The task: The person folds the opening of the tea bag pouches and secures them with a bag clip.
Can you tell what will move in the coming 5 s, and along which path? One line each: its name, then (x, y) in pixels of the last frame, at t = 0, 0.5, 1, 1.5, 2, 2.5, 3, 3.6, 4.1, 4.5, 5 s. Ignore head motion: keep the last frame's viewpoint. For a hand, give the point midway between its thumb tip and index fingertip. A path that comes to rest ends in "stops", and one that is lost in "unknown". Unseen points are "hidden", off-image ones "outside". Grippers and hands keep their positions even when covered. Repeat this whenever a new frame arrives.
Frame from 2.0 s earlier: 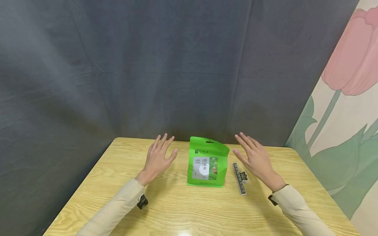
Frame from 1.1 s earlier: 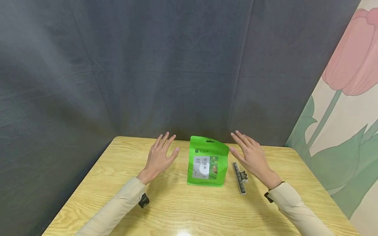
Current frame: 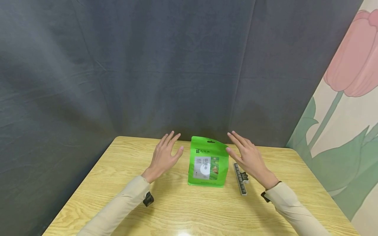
left hand: (185, 141) (188, 140) (191, 141) (195, 142) (197, 142) (198, 140) (202, 139) (204, 140) (209, 140) (212, 141) (217, 142)
right hand: (232, 142) (228, 143) (227, 144) (225, 146) (225, 145) (226, 145) (229, 146) stops

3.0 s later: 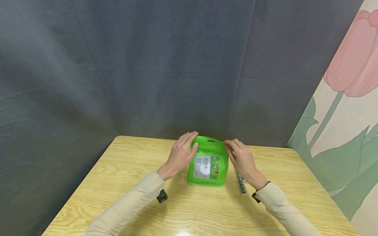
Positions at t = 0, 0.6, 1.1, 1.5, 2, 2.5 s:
left hand: (202, 139) (205, 140) (209, 140) (212, 140) (217, 141) (221, 143)

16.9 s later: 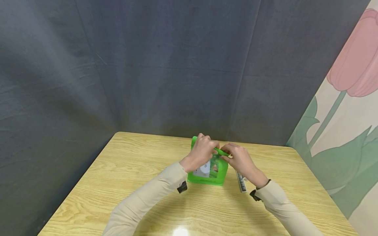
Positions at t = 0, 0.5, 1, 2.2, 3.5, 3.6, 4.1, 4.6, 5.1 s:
right hand: (225, 155) (229, 157) (232, 158) (243, 169) (247, 174) stops

